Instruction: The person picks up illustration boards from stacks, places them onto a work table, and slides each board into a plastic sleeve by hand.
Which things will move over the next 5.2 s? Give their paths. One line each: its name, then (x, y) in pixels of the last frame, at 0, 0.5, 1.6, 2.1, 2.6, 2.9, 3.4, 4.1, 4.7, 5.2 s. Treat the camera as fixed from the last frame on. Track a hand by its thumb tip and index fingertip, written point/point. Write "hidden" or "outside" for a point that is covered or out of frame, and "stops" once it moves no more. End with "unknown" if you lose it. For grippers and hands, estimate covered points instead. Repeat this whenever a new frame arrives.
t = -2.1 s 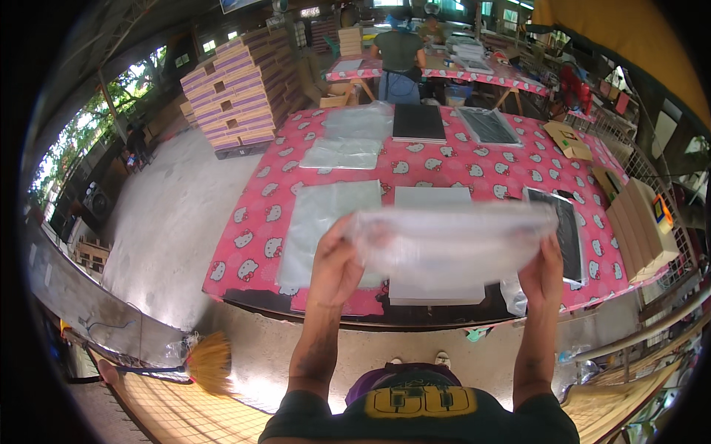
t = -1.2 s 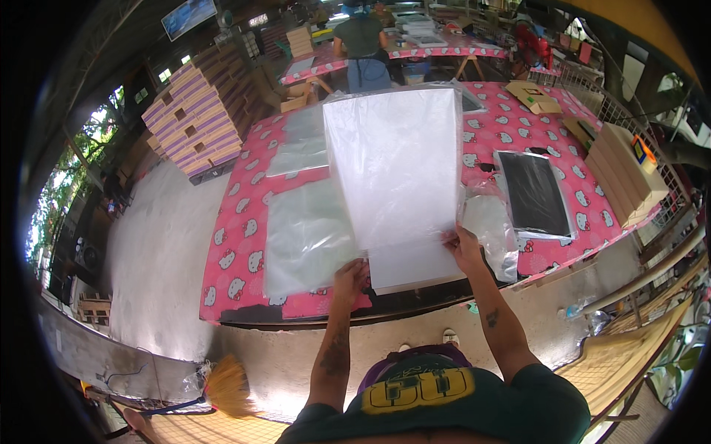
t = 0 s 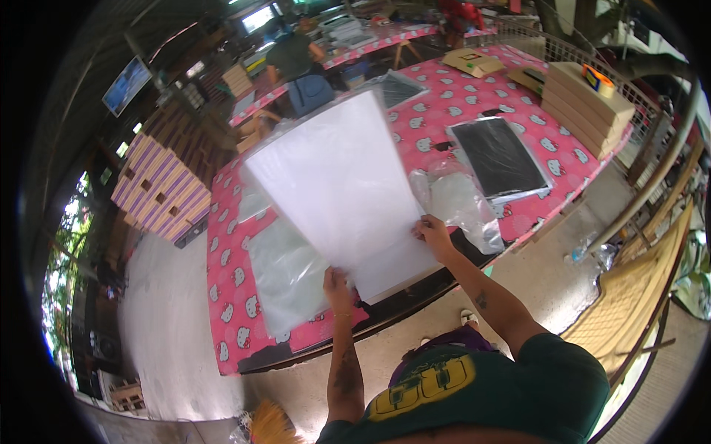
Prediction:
white board in clear sleeve: (339, 186) (405, 137) (504, 161) (505, 163) (502, 161) stops
clear plastic sleeve: (462, 211) (462, 211) (462, 211) (462, 211) (462, 211) (462, 211) (464, 206) (446, 218) (447, 236) (420, 269)
left hand: (339, 269)/(337, 263) (385, 226)/(382, 215) (489, 203)/(483, 196) (488, 208)/(481, 199) (494, 210)/(490, 202) (495, 209)/(491, 203) (481, 226)/(474, 206) (405, 238)/(413, 242) (411, 271)/(405, 254) (259, 317)/(262, 308)
right hand: (418, 221)/(417, 221) (479, 192)/(480, 180) (549, 190)/(548, 188) (549, 194)/(548, 190) (550, 191)/(550, 188) (551, 190)/(554, 189) (518, 207)/(518, 200) (464, 223)/(459, 223) (419, 240)/(414, 241) (467, 219)/(448, 221)

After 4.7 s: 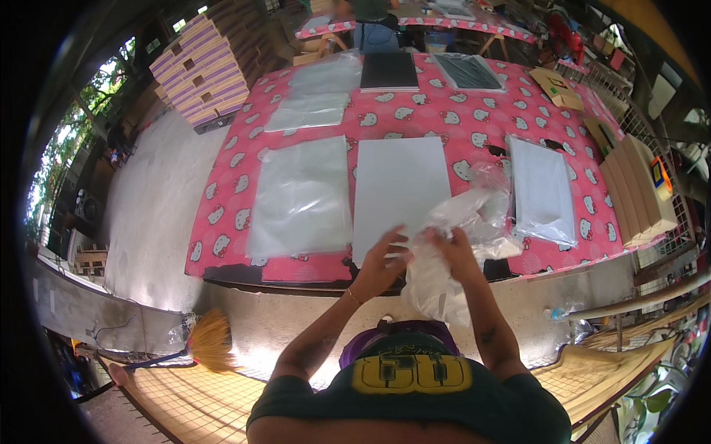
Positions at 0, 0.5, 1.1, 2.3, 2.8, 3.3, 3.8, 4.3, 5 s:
clear plastic sleeve: (461, 239) (420, 257) (442, 232) (405, 215) (410, 209) (414, 222) (410, 213) (419, 202) (425, 197)
clear plastic sleeve: hidden (285, 248) (285, 214) (239, 164) (285, 187) (288, 186) (288, 186) (288, 186) (288, 195)
folded bundle of plastic sleeves: (307, 112) (307, 112) (307, 112) (307, 112) (307, 112) (310, 114) (314, 118) (305, 131) (309, 129)
left hand: (413, 257)/(415, 238) (242, 234)/(248, 226) (329, 206)/(323, 191) (247, 173)/(246, 173) (305, 159)/(300, 156) (304, 128)/(306, 126) (297, 116)/(300, 112) (322, 155)/(327, 150) (293, 162)/(298, 164)
right hand: (435, 231)/(428, 228) (489, 234)/(470, 226) (471, 227)/(457, 217) (402, 201)/(403, 193) (398, 200)/(405, 194) (402, 216)/(410, 209) (397, 208)/(414, 201) (415, 195)/(429, 190) (428, 194)/(444, 184)

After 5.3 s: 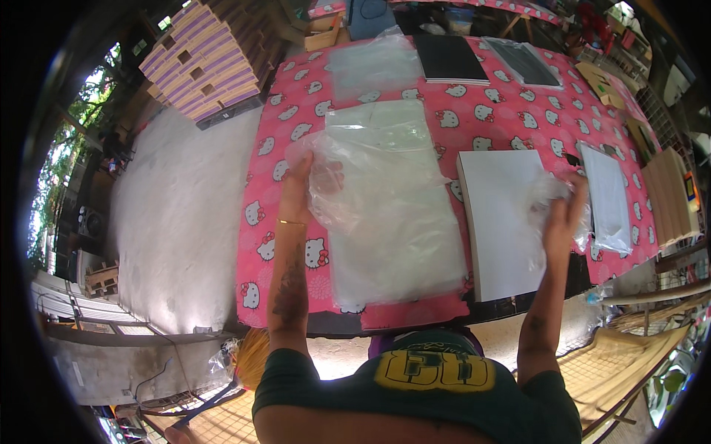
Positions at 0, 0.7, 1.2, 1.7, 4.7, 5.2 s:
clear plastic sleeve: (552, 211) (485, 182) (476, 194) (476, 194) (550, 271) (522, 293)
clear plastic sleeve: (378, 216) (392, 229) (390, 230) (391, 232) (285, 259) (433, 264)
left hand: (307, 153)/(326, 156) (431, 279)/(440, 264) (410, 269)/(400, 247) (363, 160)/(364, 153) (382, 262)/(361, 238) (534, 296)/(528, 290)
right hand: (555, 196)/(559, 174) (452, 165)/(448, 158) (401, 217)/(395, 201) (397, 212)/(398, 192) (607, 266)/(598, 256) (549, 297)/(542, 291)

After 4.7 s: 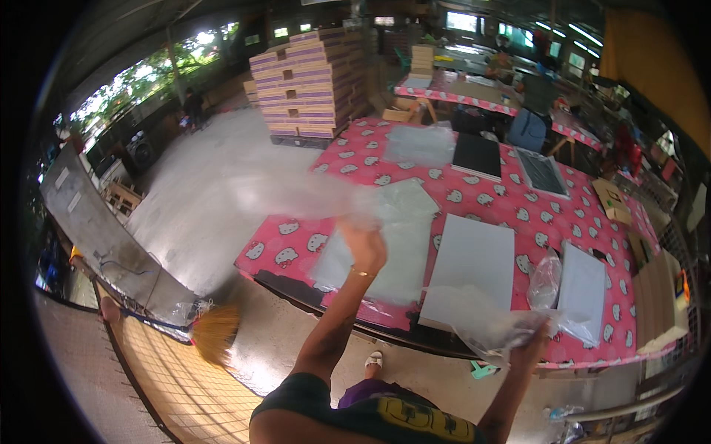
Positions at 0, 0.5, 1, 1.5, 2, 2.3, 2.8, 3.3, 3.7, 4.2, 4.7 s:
clear plastic sleeve: (494, 325) (452, 311) (450, 317) (458, 331) (444, 354) (455, 343) (439, 332) (454, 341) (473, 343) (473, 345) (437, 335)
clear plastic sleeve: (306, 198) (397, 254) stops
left hand: (356, 233)/(351, 217) (461, 316)/(458, 311) (425, 295)/(425, 292) (409, 311)/(410, 300) (442, 336)/(462, 321) (425, 336)/(437, 336) (393, 315)/(394, 309) (414, 315)/(401, 312) (418, 347)/(414, 342) (421, 338)/(420, 343) (398, 292)/(396, 300)
right hand: (550, 325)/(542, 316) (475, 322)/(471, 316) (479, 337)/(478, 336) (502, 331)/(499, 317) (457, 355)/(452, 350) (490, 348)/(487, 344) (489, 352)/(493, 353) (502, 356)/(490, 346) (529, 342)/(520, 340) (520, 345)/(507, 338) (468, 378)/(455, 365)

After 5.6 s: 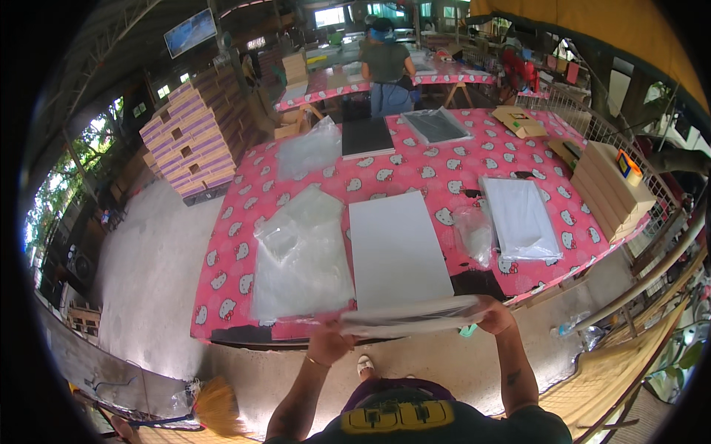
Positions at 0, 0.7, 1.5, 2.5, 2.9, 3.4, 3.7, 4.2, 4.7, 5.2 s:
white and black illustration board: (398, 251) (396, 252) (396, 294) (381, 236) (371, 225) (415, 190) (469, 194) (523, 201) (518, 220) (515, 218)
clear plastic sleeve: (413, 316) (405, 318) (401, 309) (379, 244) (369, 229) (413, 195) (468, 197) (522, 203) (516, 222) (514, 220)
left hand: (351, 335)/(358, 325) (359, 318)/(358, 303) (298, 304)/(300, 280) (340, 291)/(342, 286) (342, 302)/(342, 298) (358, 283)/(358, 275) (405, 247)/(406, 238) (487, 239)/(487, 235) (493, 257)/(490, 253) (496, 258)/(493, 252)
right hand: (475, 301)/(464, 301) (453, 304)/(452, 287) (505, 292)/(493, 266) (448, 261)/(445, 255) (441, 279)/(438, 274) (466, 269)/(467, 258) (510, 257)/(514, 246) (561, 247)/(558, 246) (552, 260)/(552, 257) (548, 257)/(552, 250)

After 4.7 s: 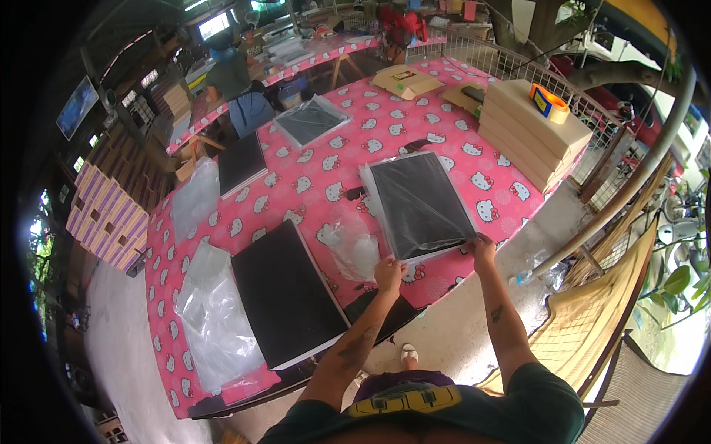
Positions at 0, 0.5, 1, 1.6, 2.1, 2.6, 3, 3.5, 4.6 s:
white and black illustration board: (420, 205) (416, 204) (411, 220) stops
clear plastic sleeve: (420, 208) (416, 206) (412, 222) stops
small crumpled plastic bag: (353, 246) (353, 246) (354, 246) (329, 366) (312, 375) (309, 377) (312, 377) (308, 378) (306, 381)
green plastic stool: hidden hidden hidden hidden hidden hidden (409, 342) (394, 400) (378, 403)
left hand: (398, 260)/(395, 255) (402, 262)/(397, 255) (377, 275)/(372, 266) (317, 381)/(313, 375) (294, 384)/(290, 373) (292, 386)/(286, 375) (296, 381)/(292, 372) (295, 376)/(290, 372) (301, 377)/(296, 374)
right hand: (476, 238)/(475, 232) (469, 236)/(474, 225) (485, 260)/(484, 261) (417, 291)/(406, 293) (425, 306)/(416, 304) (419, 319)/(410, 315) (421, 349)/(416, 344) (403, 415)/(396, 417) (399, 409)/(414, 400)

